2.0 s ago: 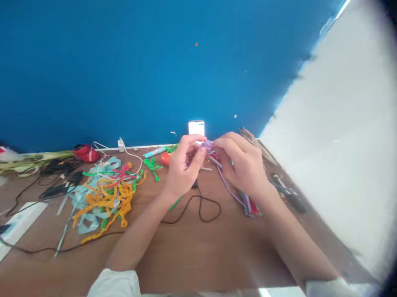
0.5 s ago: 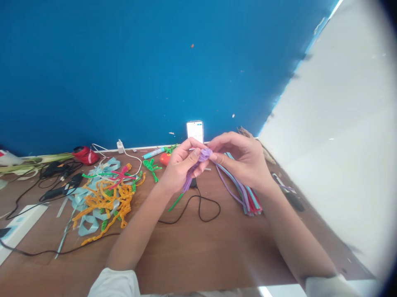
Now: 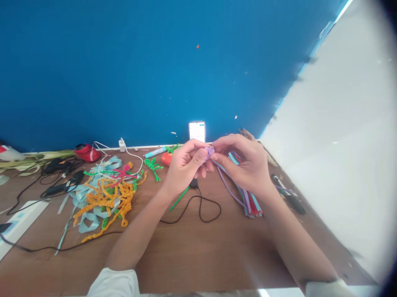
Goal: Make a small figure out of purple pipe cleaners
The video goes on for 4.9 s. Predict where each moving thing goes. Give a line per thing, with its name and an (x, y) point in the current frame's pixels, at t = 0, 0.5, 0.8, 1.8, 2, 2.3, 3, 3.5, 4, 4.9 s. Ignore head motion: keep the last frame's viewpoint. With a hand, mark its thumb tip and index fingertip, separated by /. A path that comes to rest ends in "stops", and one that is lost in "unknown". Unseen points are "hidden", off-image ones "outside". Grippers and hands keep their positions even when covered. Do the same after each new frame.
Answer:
purple pipe cleaner figure: (209, 153) (196, 161) (198, 159) (196, 159) (195, 158) (191, 156) (191, 158) (206, 152) (209, 146) (206, 145)
left hand: (208, 150)/(211, 153) (201, 141)/(202, 139) (200, 143)/(204, 139) (204, 153)/(201, 145) (205, 153)/(199, 147) (205, 150)/(196, 145) (203, 146)/(196, 139) (195, 145)/(189, 140) (195, 142)/(196, 143) (200, 142)/(203, 141)
right hand: (211, 156)/(211, 150) (214, 149)/(217, 153) (212, 151)/(214, 161) (213, 149)/(204, 148) (213, 150)/(204, 148) (216, 147)/(208, 148) (192, 170)/(194, 185) (213, 163)/(216, 174) (212, 157)/(216, 167) (209, 152)/(212, 160)

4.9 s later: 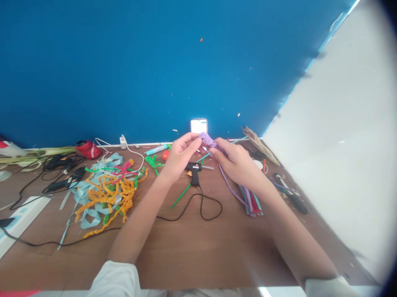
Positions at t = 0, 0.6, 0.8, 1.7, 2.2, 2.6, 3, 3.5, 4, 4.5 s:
purple pipe cleaner figure: (208, 142) (209, 147) (210, 148) (208, 151) (210, 146) (212, 145) (212, 146) (213, 147) (211, 154) (212, 147)
left hand: (202, 139)/(205, 138) (204, 142)/(208, 143) (206, 147)/(209, 145) (211, 155)/(208, 151) (206, 150)/(211, 139) (206, 146)/(208, 140) (208, 149)/(213, 142) (208, 148)/(211, 142) (214, 161)/(214, 148) (211, 153)/(214, 143)
right hand: (211, 149)/(214, 157) (212, 151)/(207, 149) (212, 149)/(208, 153) (211, 152)/(212, 162) (213, 147)/(214, 158) (214, 144)/(223, 162) (213, 145)/(223, 163) (214, 145)/(224, 164) (213, 153)/(216, 166) (213, 149)/(211, 150)

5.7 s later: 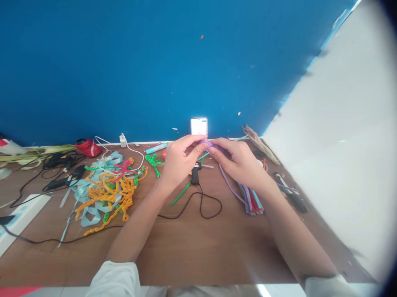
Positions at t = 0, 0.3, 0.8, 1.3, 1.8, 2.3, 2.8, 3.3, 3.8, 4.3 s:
purple pipe cleaner figure: (209, 145) (209, 145) (209, 145) (209, 144) (209, 153) (211, 155) (207, 149) (210, 150) stops
left hand: (209, 145)/(209, 138) (210, 145)/(207, 143) (208, 145)/(208, 145) (206, 142)/(205, 141) (210, 155)/(207, 153) (215, 156)/(211, 154) (206, 144)/(212, 146) (213, 152)/(214, 143) (214, 153)/(215, 144) (211, 149)/(213, 147)
right hand: (210, 150)/(206, 149) (211, 149)/(209, 149) (211, 148)/(207, 151) (214, 145)/(209, 148) (214, 154)/(212, 159) (211, 162)/(211, 169) (211, 155)/(207, 156) (216, 152)/(213, 155) (219, 149)/(214, 153) (214, 149)/(211, 158)

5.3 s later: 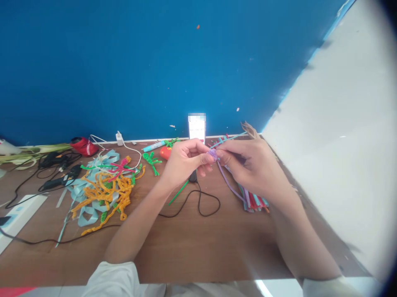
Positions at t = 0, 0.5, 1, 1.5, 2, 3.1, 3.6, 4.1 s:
purple pipe cleaner figure: (213, 154) (209, 153) (208, 149) (207, 147) (205, 148) (190, 164) hidden hidden
left hand: (219, 157)/(211, 157) (212, 161)/(214, 151) (212, 150)/(210, 151) (211, 144)/(205, 149) (208, 141)/(199, 149) (179, 130)/(212, 152) (176, 132)/(207, 152) (168, 137)/(199, 157)
right hand: (218, 152)/(217, 166) (212, 149)/(218, 164) (213, 154)/(218, 159) (213, 151)/(214, 161) (211, 152)/(208, 159) (193, 165)/(194, 169) (194, 168)/(192, 172) (196, 170)/(194, 173)

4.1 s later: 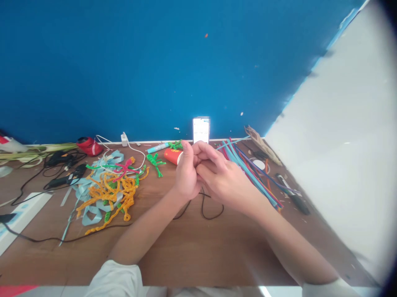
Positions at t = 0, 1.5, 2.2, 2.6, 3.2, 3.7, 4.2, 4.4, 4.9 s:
purple pipe cleaner figure: hidden (207, 163) (216, 169) (219, 163) (228, 155) (222, 156) (225, 168) stops
left hand: (179, 139)/(208, 160) (190, 142)/(207, 163) (199, 135)/(202, 146) (202, 139)/(204, 151) (215, 146)/(212, 158) (214, 146)/(211, 155) (221, 149)/(216, 161) (220, 148)/(216, 159) (215, 143)/(212, 153)
right hand: (204, 172)/(201, 175) (204, 167)/(207, 173) (204, 173)/(219, 181) (208, 168)/(216, 173) (217, 156)/(213, 151) (221, 156)/(216, 153) (218, 156)/(222, 156) (220, 154)/(226, 154) (215, 154)/(217, 152)

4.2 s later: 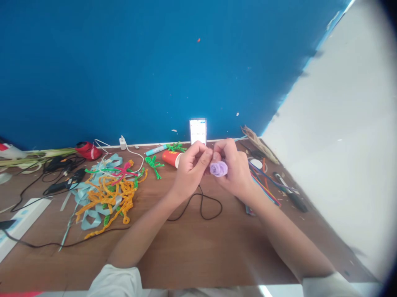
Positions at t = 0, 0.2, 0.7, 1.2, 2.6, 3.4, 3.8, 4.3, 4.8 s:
purple pipe cleaner figure: (218, 168) (220, 167) (220, 168) (219, 169) (227, 164) (224, 169) (231, 169) (222, 173) (221, 181)
left hand: (214, 150)/(210, 162) (212, 149)/(209, 160) (207, 144)/(206, 154) (210, 148)/(204, 156) (204, 150)/(202, 154) (207, 151)/(204, 155) (206, 143)/(206, 150) (206, 145)/(203, 157) (206, 146)/(204, 160)
right hand: (212, 157)/(216, 157) (213, 155)/(219, 155) (208, 155)/(211, 153) (209, 154)/(213, 156) (206, 155)/(218, 149) (207, 157)/(220, 155) (210, 154)/(223, 150) (207, 155)/(217, 152) (208, 157)/(213, 161)

